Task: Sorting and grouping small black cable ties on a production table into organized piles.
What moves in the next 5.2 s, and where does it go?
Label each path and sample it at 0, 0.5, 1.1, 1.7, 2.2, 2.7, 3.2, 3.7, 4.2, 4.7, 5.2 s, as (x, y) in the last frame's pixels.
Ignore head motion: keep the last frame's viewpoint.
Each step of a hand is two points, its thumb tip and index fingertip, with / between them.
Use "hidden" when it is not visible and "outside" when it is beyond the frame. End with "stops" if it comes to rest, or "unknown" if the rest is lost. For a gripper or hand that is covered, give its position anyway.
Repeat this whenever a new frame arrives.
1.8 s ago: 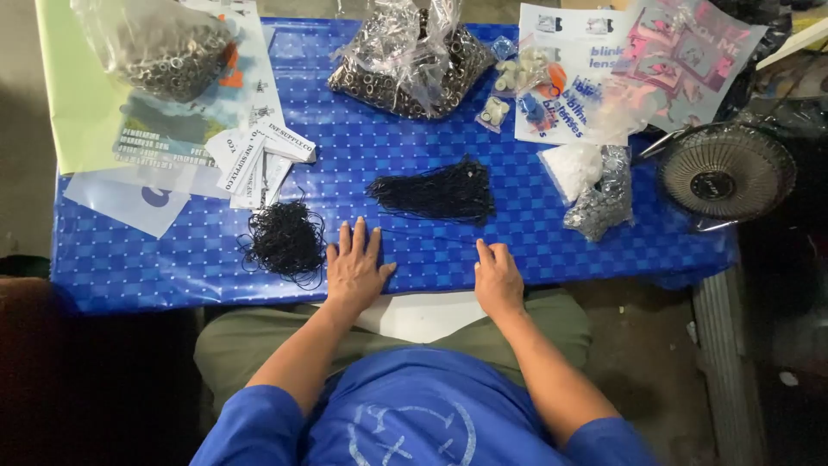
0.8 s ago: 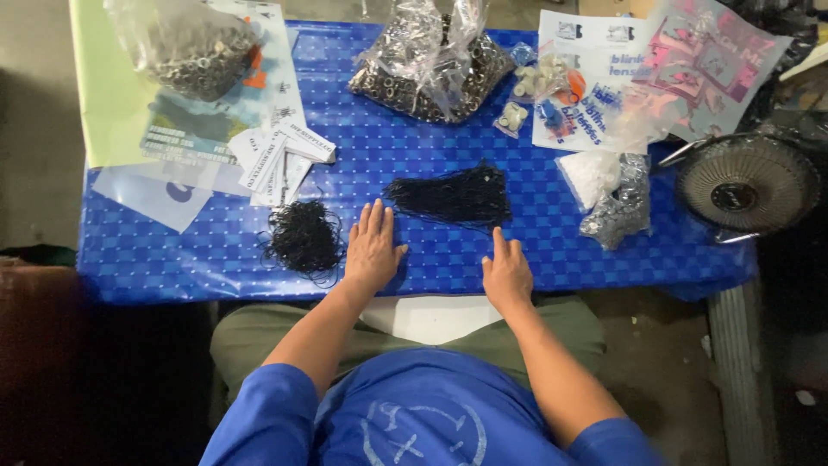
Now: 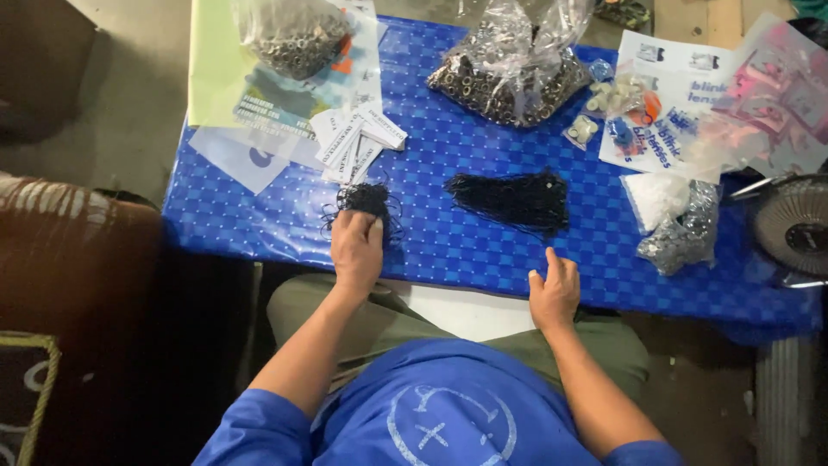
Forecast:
thin black tie: hidden hidden (433, 233) (451, 245) (486, 255) (490, 258) (499, 233) (501, 230) hidden hidden hidden
left hand: (379, 222)/(373, 227) (389, 189)/(391, 192) (394, 189)/(397, 192) (397, 245)/(389, 225) (435, 272)/(428, 236) (457, 284)/(447, 250) (468, 257)/(454, 222) (464, 252)/(453, 215) (419, 270)/(420, 253) (371, 231)/(364, 232) (352, 195)/(358, 197)
right hand: (534, 274)/(549, 252) (509, 270)/(519, 244) (456, 265)/(449, 258) (505, 263)/(504, 259) (546, 269)/(550, 259) (527, 283)/(537, 266) (525, 272)/(547, 252) (527, 271)/(550, 246) (525, 277)/(550, 251) (523, 276)/(548, 251) (471, 254)/(471, 229)

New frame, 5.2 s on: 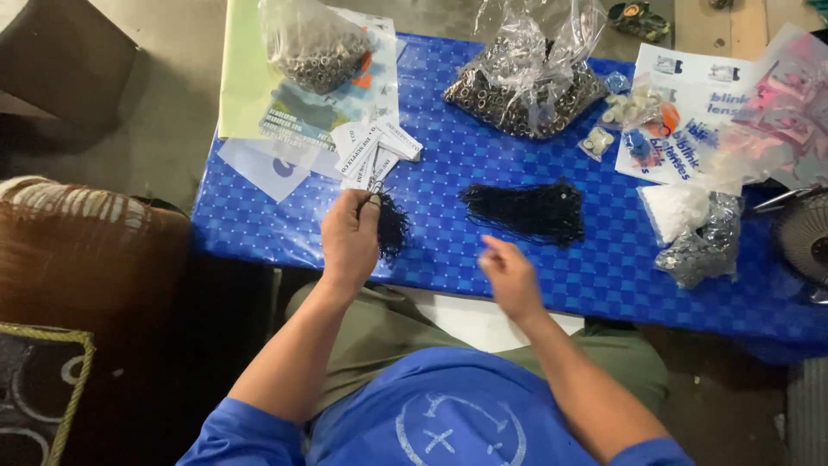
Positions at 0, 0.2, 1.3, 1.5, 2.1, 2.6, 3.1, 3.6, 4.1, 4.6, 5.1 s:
thin black tie: hidden hidden hidden (420, 212) (416, 217) (428, 233) (484, 268) (507, 261) (510, 255) (514, 255) (517, 250)
left hand: (369, 202)/(374, 204) (379, 204)/(383, 203) (426, 235)/(421, 221) (412, 228)/(413, 228) (371, 202)/(383, 201) (382, 200)/(392, 191) (474, 275)/(472, 270) (465, 256)/(460, 257) (470, 281)/(465, 252) (480, 275)/(465, 253) (490, 278)/(488, 248)
right hand: (484, 262)/(484, 238) (424, 241)/(421, 210) (415, 217)/(407, 218) (428, 202)/(427, 205) (453, 241)/(452, 246) (466, 266)/(463, 263) (493, 264)/(494, 256) (548, 277)/(552, 276) (548, 289)/(558, 268) (544, 284)/(561, 267) (545, 286)/(564, 264)

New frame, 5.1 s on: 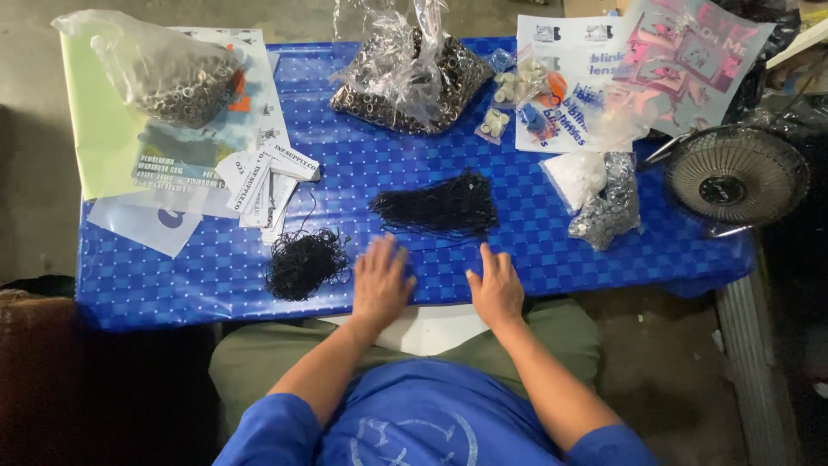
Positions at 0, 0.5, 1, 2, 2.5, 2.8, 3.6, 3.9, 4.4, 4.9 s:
tangled clump of black ties: (305, 264) (305, 264) (305, 264) (305, 235) (274, 232) (306, 248) (310, 262) stops
thin black tie: hidden hidden hidden hidden hidden hidden hidden (347, 238) (374, 265) (404, 275)
left hand: (414, 279)/(405, 249) (436, 280)/(419, 243) (367, 269)/(346, 235) (288, 250)/(291, 220) (262, 241)/(262, 220) (303, 259)/(295, 242) (363, 296)/(349, 266) (364, 298)/(348, 261) (359, 298)/(343, 263) (400, 280)/(400, 272)
right hand: (470, 273)/(484, 247) (447, 277)/(461, 247) (449, 276)/(459, 247) (341, 246)/(338, 250) (377, 265)/(381, 266) (360, 277)/(349, 260) (335, 226)/(342, 223) (348, 215)/(352, 220) (402, 265)/(398, 261) (412, 271)/(404, 261)

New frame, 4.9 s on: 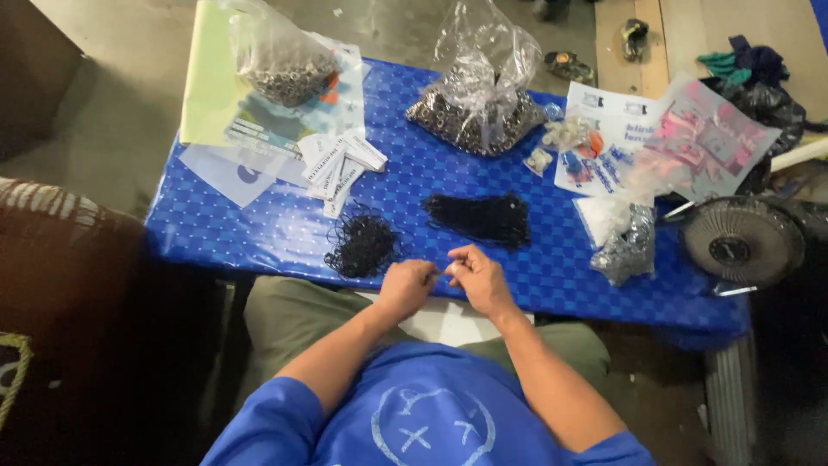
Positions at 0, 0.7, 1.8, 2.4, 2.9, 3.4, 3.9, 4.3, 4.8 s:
thin black tie: (442, 273) (462, 264) (462, 247) hidden hidden hidden hidden hidden hidden
thin black tie: hidden hidden hidden hidden hidden hidden (410, 274) (415, 274) (421, 251)
left hand: (434, 280)/(435, 273) (425, 266)/(423, 263) (441, 280)/(429, 251) (450, 266)/(435, 236) (447, 277)/(438, 247) (382, 260)/(378, 232) (400, 291)/(405, 268) (400, 284)/(401, 251) (389, 248)/(387, 247)
right hand: (456, 267)/(450, 257) (497, 274)/(493, 270) (489, 281)/(503, 260) (492, 275)/(511, 261) (494, 274)/(513, 257) (477, 284)/(481, 265) (413, 277)/(420, 269) (429, 266)/(432, 272) (452, 249)/(452, 246)

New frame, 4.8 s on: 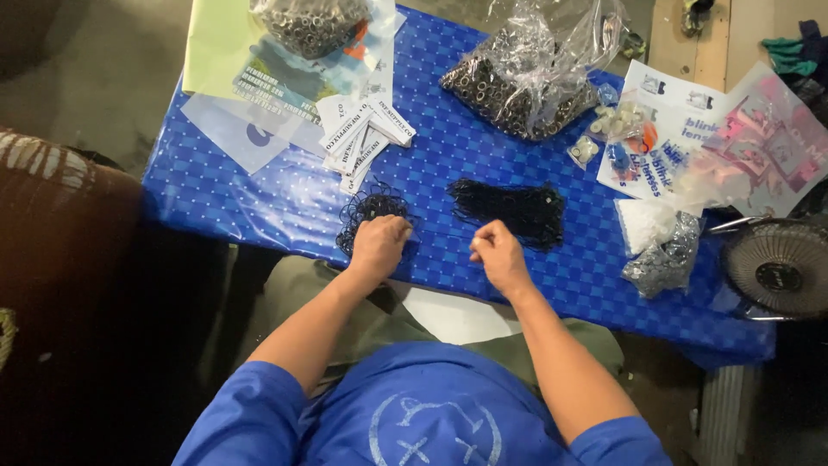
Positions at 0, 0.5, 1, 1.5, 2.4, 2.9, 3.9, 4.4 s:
thin black tie: (442, 241) (467, 245) (477, 266) (478, 260) (492, 254) hidden hidden hidden
left hand: (408, 233)/(406, 232) (421, 235)/(417, 235) (430, 254)/(427, 252) (424, 257)/(426, 235) (476, 291)/(451, 246) (483, 263)/(459, 222) (419, 275)/(404, 239) (409, 265)/(386, 231)
right hand: (476, 242)/(477, 240) (516, 262)/(511, 256) (524, 280)/(526, 276) (529, 282)/(526, 271) (510, 285)/(539, 268) (516, 272)/(543, 257) (450, 275)/(445, 250) (436, 281)/(430, 256)

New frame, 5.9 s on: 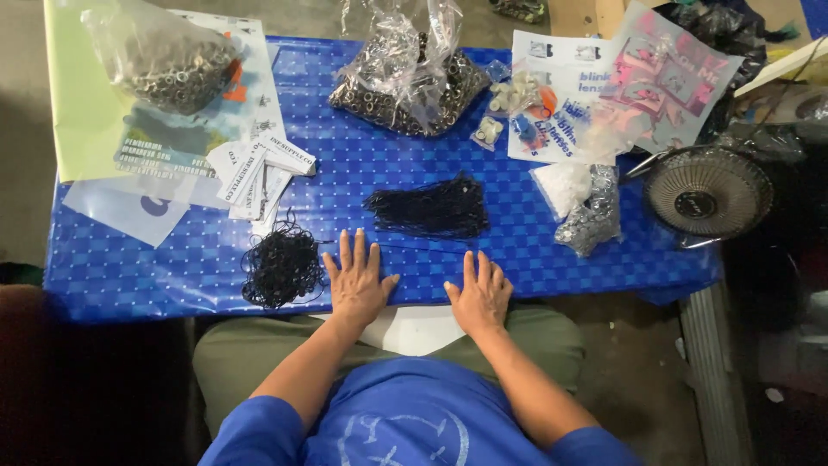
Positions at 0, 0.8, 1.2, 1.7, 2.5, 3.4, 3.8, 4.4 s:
tangled clump of black ties: (282, 267) (282, 267) (282, 267) (282, 267) (282, 267) (280, 241) (281, 246) (274, 246)
left hand: (397, 277)/(374, 246) (400, 265)/(378, 233) (399, 269)/(379, 234) (399, 271)/(383, 236) (392, 258)/(373, 218) (270, 230)/(263, 213) (271, 258)/(257, 236) (314, 270)/(304, 270)
right hand: (448, 284)/(470, 257) (448, 267)/(471, 240) (436, 284)/(442, 253) (440, 285)/(453, 256) (441, 277)/(455, 245) (448, 276)/(457, 249) stops

